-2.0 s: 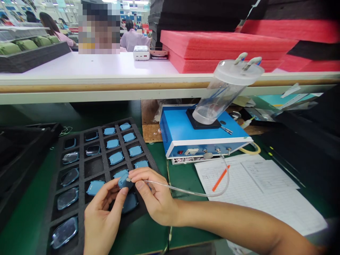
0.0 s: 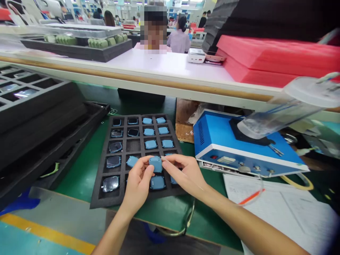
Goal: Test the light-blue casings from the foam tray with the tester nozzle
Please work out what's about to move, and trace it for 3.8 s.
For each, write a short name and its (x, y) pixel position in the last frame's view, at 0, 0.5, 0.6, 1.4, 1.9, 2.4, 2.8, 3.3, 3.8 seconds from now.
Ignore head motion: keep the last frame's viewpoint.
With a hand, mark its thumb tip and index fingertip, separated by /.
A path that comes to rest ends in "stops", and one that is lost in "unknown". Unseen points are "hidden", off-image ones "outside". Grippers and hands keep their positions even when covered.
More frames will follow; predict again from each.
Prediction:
light-blue casing: (156, 164) (155, 167) (156, 167) (134, 163) (143, 161) (150, 166) (136, 162) (133, 158) (133, 158)
light-blue casing: (132, 161) (132, 161) (132, 161) (128, 161) (124, 161) (131, 169) (121, 168) (144, 164) (154, 164)
tester nozzle with clear tube: (165, 158) (166, 157) (168, 156) (164, 159) (156, 163) (159, 168) (164, 161) (159, 167) (162, 167)
left hand: (154, 164)/(156, 159) (152, 167)/(155, 160) (154, 168)/(157, 162) (136, 164)/(138, 159) (142, 158)/(140, 156) (149, 166)/(146, 162) (137, 164)/(134, 162) (144, 158)/(148, 158) (153, 161)/(153, 160)
right hand: (163, 162)/(159, 163) (163, 167)/(159, 170) (164, 168)/(160, 171) (167, 166)/(169, 172) (157, 168)/(152, 168) (159, 169)/(155, 175) (165, 163)/(164, 167) (163, 169)/(160, 172) (163, 170)/(160, 174)

